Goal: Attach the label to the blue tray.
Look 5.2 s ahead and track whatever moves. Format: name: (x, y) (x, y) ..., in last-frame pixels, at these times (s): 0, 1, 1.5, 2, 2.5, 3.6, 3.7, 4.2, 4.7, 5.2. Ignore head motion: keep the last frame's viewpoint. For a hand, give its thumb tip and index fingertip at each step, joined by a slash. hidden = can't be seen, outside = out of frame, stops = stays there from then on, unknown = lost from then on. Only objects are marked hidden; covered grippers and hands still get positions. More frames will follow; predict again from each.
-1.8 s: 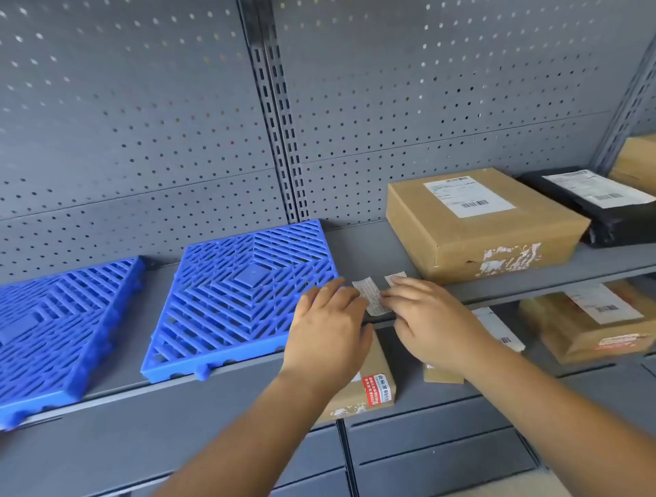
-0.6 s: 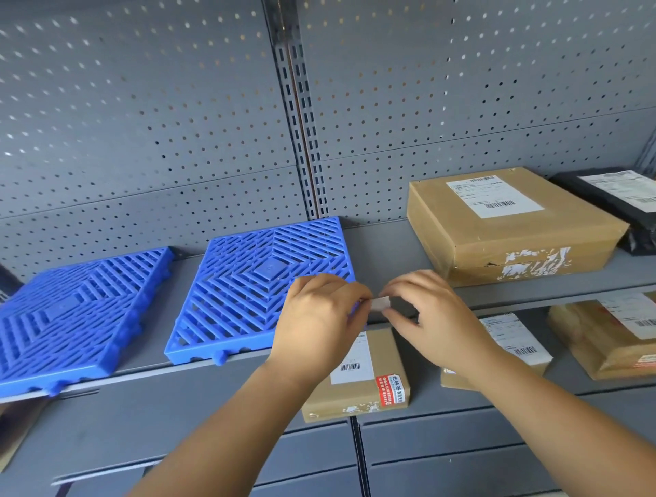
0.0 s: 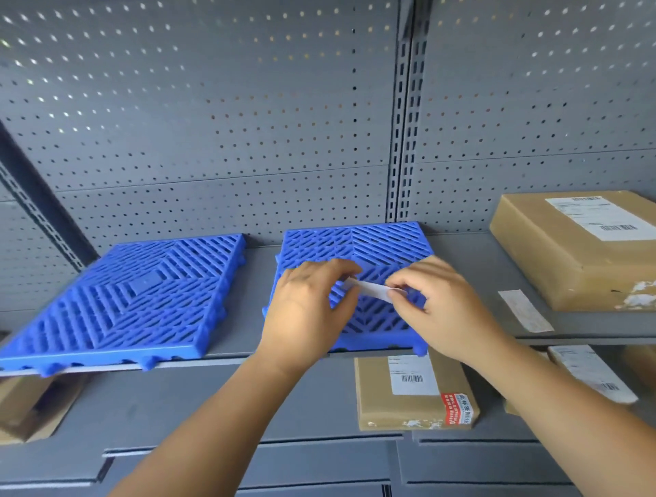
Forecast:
white paper label: (371, 290) (115, 314) (96, 339) stops
white paper label: (526, 310) (526, 310) (526, 310) (526, 310) (526, 310) (526, 310) (526, 310) (526, 310) (533, 307) (539, 323)
left hand: (352, 286)/(354, 272) (78, 316)/(91, 313) (57, 347)/(65, 345) (52, 351)/(66, 347) (66, 335)/(78, 323) (418, 312)/(411, 294) (454, 322)/(446, 303) (530, 344)/(526, 324) (545, 349)/(532, 343) (516, 335)/(520, 342)
right hand: (392, 292)/(391, 297) (127, 312)/(130, 319) (98, 347)/(110, 351) (102, 349)/(109, 350) (118, 335)/(129, 324) (488, 308)/(485, 292) (525, 313)/(517, 296) (576, 347)/(558, 325) (561, 354)/(550, 337) (555, 347)/(548, 328)

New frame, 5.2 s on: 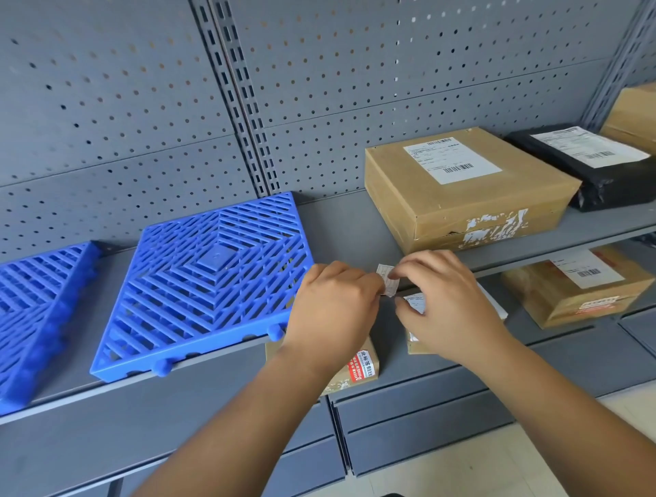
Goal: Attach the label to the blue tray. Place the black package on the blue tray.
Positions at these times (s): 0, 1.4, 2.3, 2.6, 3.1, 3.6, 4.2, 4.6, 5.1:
white paper label: (387, 280) (225, 314) (221, 319) stops
left hand: (364, 297)/(369, 303) (175, 335)/(188, 332) (181, 339)/(187, 336) (167, 335)/(175, 323) (189, 331)/(194, 305) (353, 327)/(342, 283) outside outside outside/(636, 140)
right hand: (400, 301)/(395, 282) (242, 313)/(237, 312) (237, 325)/(238, 321) (236, 319)/(242, 310) (268, 323)/(281, 300) (427, 333)/(444, 295) outside outside outside

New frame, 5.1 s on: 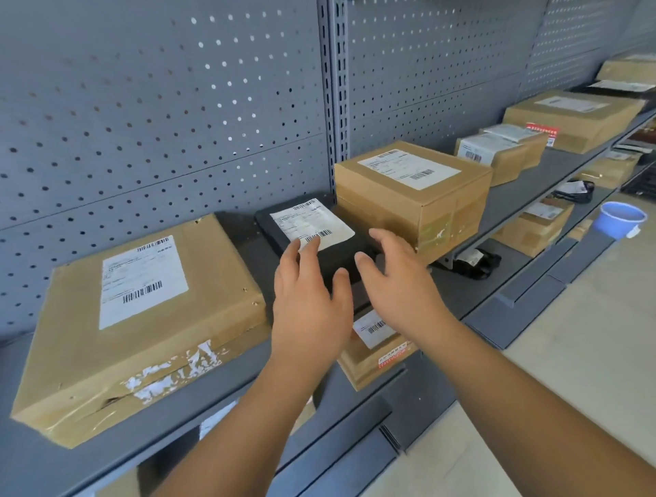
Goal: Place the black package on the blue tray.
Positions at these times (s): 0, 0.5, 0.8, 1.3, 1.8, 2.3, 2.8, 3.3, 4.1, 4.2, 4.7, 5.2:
boxy black package: (316, 237) (314, 238) (314, 239) (333, 215) (258, 245) outside outside outside outside outside outside outside
left hand: (338, 267)/(314, 234) (318, 252)/(273, 248) (319, 252)/(303, 252) (344, 239)/(350, 230) (272, 285)/(261, 262) outside unknown
right hand: (362, 251)/(370, 225) (346, 237)/(351, 217) (347, 241)/(345, 230) (373, 225)/(364, 204) (308, 266)/(300, 229) outside outside outside outside outside outside outside

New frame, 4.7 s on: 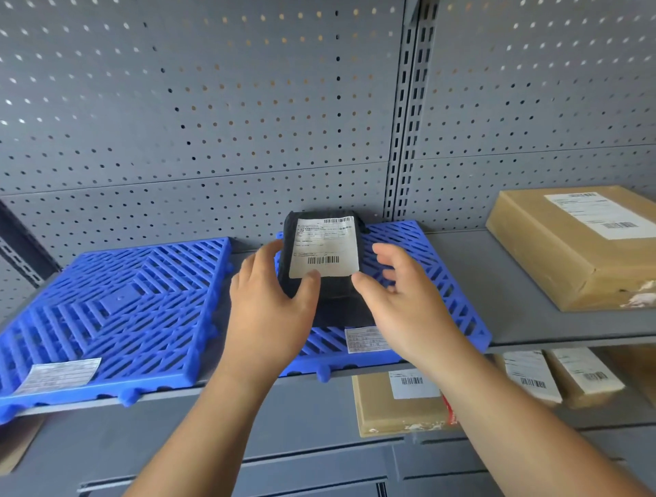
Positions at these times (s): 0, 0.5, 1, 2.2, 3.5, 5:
left hand: (311, 271)/(279, 239) (369, 276)/(343, 238) (635, 324)/(604, 273) outside outside outside
right hand: (355, 269)/(369, 239) (415, 277)/(424, 244) outside outside outside outside

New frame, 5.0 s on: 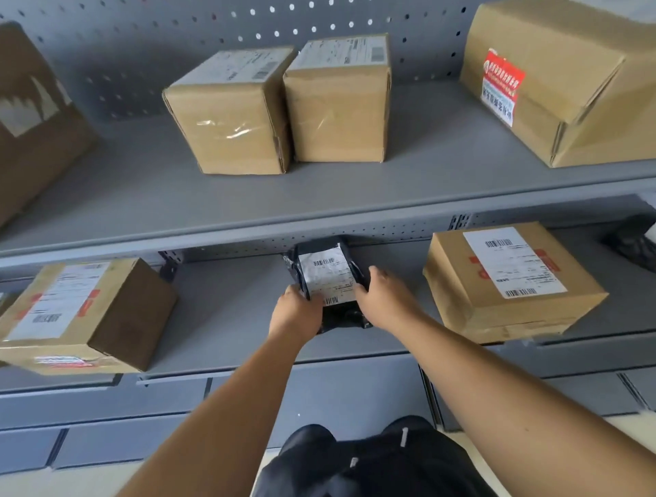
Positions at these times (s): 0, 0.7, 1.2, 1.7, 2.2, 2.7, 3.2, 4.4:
crinkled black package: (329, 283) (333, 293) (320, 316) (289, 342) (104, 449) outside hidden hidden
left hand: (314, 290)/(301, 289) (313, 297)/(316, 292) (292, 322)/(291, 314) (259, 362)/(252, 352) outside unknown
right hand: (356, 282)/(371, 278) (355, 288)/(358, 287) (349, 309)/(350, 300) (320, 332)/(319, 320) (135, 414)/(137, 397) outside unknown

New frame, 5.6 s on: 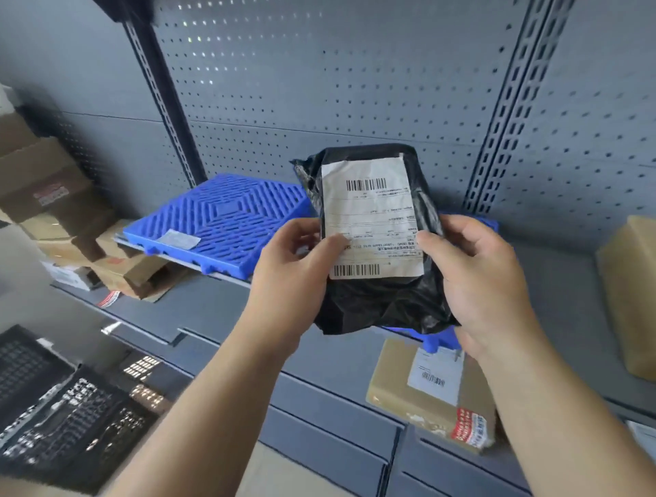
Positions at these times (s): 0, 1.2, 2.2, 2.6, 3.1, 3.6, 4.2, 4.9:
crinkled black package: (373, 236) (477, 253) (473, 257) (473, 257) (473, 257) hidden hidden hidden
left hand: (344, 237)/(339, 232) (451, 223)/(439, 230) (490, 259)/(490, 231) (520, 316)/(531, 271) outside unknown
right hand: (418, 233)/(416, 221) (518, 250)/(520, 244) (555, 277)/(572, 251) (574, 346)/(620, 312) outside unknown

